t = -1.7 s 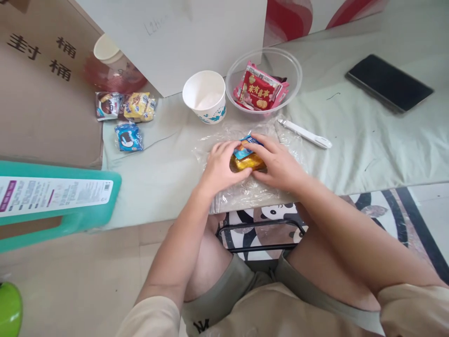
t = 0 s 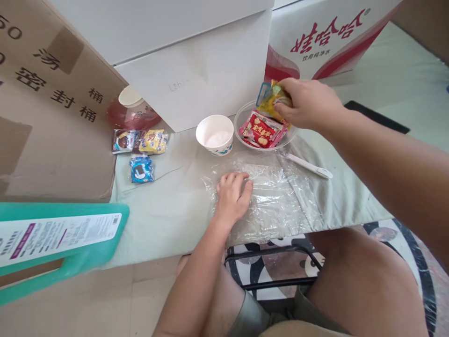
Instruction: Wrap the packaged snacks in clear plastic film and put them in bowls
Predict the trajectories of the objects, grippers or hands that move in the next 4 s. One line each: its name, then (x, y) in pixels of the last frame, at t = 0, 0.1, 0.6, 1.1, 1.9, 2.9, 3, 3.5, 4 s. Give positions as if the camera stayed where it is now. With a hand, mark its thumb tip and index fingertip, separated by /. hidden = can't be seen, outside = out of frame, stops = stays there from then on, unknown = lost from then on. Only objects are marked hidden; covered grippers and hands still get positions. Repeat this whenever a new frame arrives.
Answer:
yellow and light blue snack packets: (274, 99) (274, 102) (280, 109) stops
clear plastic film: (265, 197) (265, 197) (265, 197) (255, 198) (269, 202) (258, 187) (258, 183) (258, 190) (255, 187)
left hand: (248, 181)/(250, 179) (249, 181)/(250, 179) (248, 180)/(251, 182) (237, 194)/(236, 188) (233, 242)/(234, 248) (220, 187)/(218, 195) (223, 184)/(218, 193) (222, 197)/(221, 203) (218, 198)/(208, 184)
right hand: (276, 108)/(279, 98) (275, 112)/(279, 96) (275, 106)/(281, 78) (265, 214)/(253, 201) (287, 195)/(276, 179) (303, 170)/(302, 176) (301, 171)/(301, 176) (298, 169)/(298, 169) (297, 170)/(301, 154)

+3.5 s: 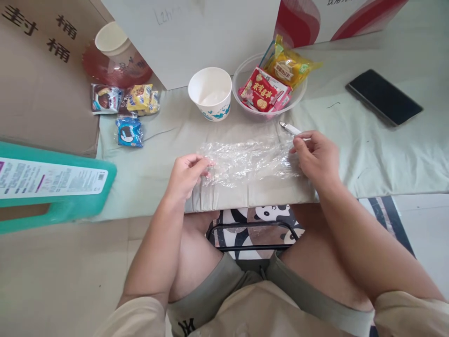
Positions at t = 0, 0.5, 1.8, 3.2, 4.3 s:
left hand: (210, 162)/(209, 168) (207, 165)/(198, 150) (225, 157)/(234, 153) (235, 161)/(224, 147) (230, 155)/(222, 153)
right hand: (293, 141)/(293, 142) (292, 143)/(299, 126) (248, 158)/(251, 158) (262, 153)/(269, 127) (266, 154)/(269, 152)

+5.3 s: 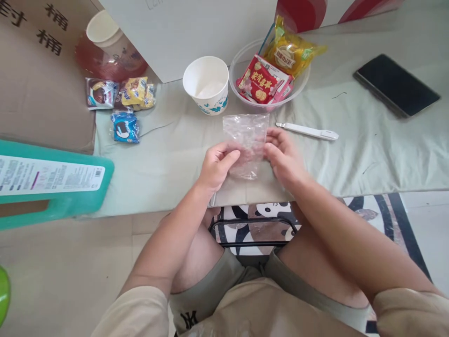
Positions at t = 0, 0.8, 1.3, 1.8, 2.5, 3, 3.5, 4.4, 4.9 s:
yellow and light blue snack packets: (290, 52) (290, 52) (290, 52) (290, 52) (277, 50) (281, 55) (286, 60) stops
clear plastic film: (246, 145) (252, 154) (264, 127) (235, 106) (206, 84) stops
blue cookie packet: (125, 127) (125, 127) (125, 127) (125, 127) (125, 127) (125, 127) (127, 133) (259, 140) (239, 140)
clear plastic film: hidden hidden hidden hidden hidden hidden hidden (254, 145) (241, 142)
left hand: (244, 151)/(242, 151) (244, 157)/(242, 149) (210, 128)/(208, 128) (192, 121)/(192, 123) (205, 122)/(204, 123) (180, 121)/(179, 123) (83, 138)/(83, 148) (249, 151)/(251, 138) (244, 146)/(229, 120)
right hand: (258, 148)/(259, 137) (261, 149)/(265, 145) (258, 140)/(271, 145) unknown

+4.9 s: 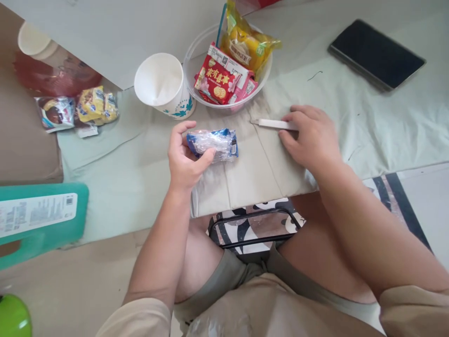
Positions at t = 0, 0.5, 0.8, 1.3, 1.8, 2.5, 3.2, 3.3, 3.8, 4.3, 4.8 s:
white utility knife: (284, 124) (248, 144) (247, 167) (264, 147) (244, 159) (298, 120) (273, 122) (274, 127) (275, 135) stops
blue cookie packet: (213, 144) (188, 144) (199, 147) (217, 152) (219, 154) (220, 163) (219, 154) (222, 161) (210, 169) (212, 176) (209, 172)
clear plastic film: (213, 147) (173, 155) (186, 157) (211, 159) (210, 163) (211, 172) (208, 156) (211, 161) (192, 169) (170, 157) (171, 167)
left hand: (216, 152)/(196, 125) (198, 149)/(169, 122) (210, 154)/(197, 132) (215, 156)/(219, 143) (214, 157)/(224, 148) (212, 156)/(220, 146) (218, 161)/(216, 151) (222, 166)/(220, 157) (195, 149)/(191, 156) (167, 145)/(162, 145) (163, 152)/(152, 144)
right hand: (283, 132)/(279, 123) (243, 153)/(247, 138) (241, 155)/(242, 154) (244, 148)/(246, 154) (225, 165)/(228, 161) (280, 110)/(276, 121) (275, 135)/(262, 123) (280, 133)/(267, 123) (224, 182)/(221, 160) (229, 175)/(205, 172) (227, 177)/(228, 186)

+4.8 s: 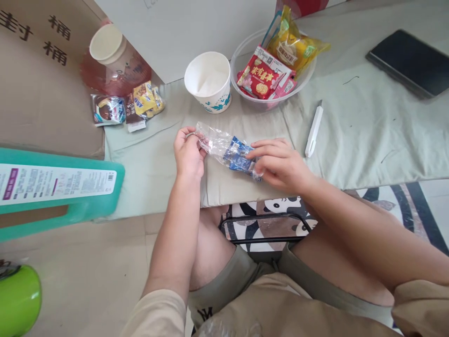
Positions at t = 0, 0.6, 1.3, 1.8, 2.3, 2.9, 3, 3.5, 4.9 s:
blue cookie packet: (242, 159) (258, 148) (260, 157) (260, 157) (250, 158) (247, 165) (247, 166) (328, 82) (290, 79)
blue cookie packet: (235, 150) (237, 143) (233, 160) (233, 160) (233, 160) (232, 163) (233, 163) (292, 84) (243, 51)
clear plastic film: (221, 145) (248, 144) (241, 156) (252, 175) (243, 170) (241, 166) stops
left hand: (198, 139)/(190, 130) (205, 136)/(198, 130) (222, 184)/(222, 186) (224, 176)/(223, 173) (201, 134)/(200, 135) (223, 141)/(225, 138) (217, 141)/(218, 134) (216, 144)/(220, 137) (215, 144)/(220, 139)
right hand: (260, 165)/(260, 174) (298, 142)/(290, 143) (280, 173)/(277, 175) (278, 157)/(269, 136) (259, 151)/(250, 142) (248, 169)/(238, 157) (250, 170)/(239, 161) (309, 102)/(300, 86) (240, 47)/(246, 47)

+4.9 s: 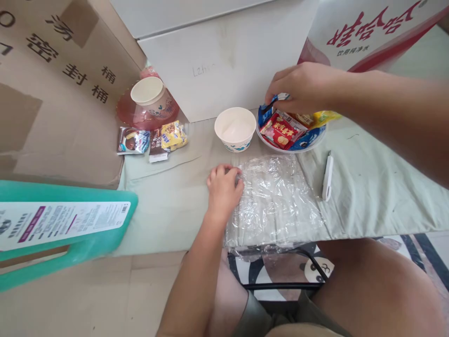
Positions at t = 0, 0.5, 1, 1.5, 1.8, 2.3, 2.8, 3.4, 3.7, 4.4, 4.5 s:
clear plastic film: (270, 201) (270, 201) (258, 207) (257, 212) (257, 196) (260, 200) (259, 188) (257, 211) (245, 203) (251, 205) (251, 206)
left hand: (237, 180)/(241, 175) (239, 182)/(242, 171) (214, 175)/(212, 164) (209, 160)/(204, 166) (223, 183)/(220, 172) (227, 166)/(212, 162) (271, 197)/(249, 169) (228, 254)/(225, 271) (299, 238)/(298, 246) (271, 216)/(275, 195) (271, 216)/(276, 195)
right hand: (267, 107)/(269, 105) (281, 170)/(269, 165) (272, 209)/(261, 201) (272, 208)/(262, 200) (271, 209)/(267, 206) (271, 208)/(263, 204) (266, 208)/(263, 207) (281, 203)/(271, 194) (282, 202)/(274, 192) (286, 193)/(288, 194) (287, 193)/(291, 193)

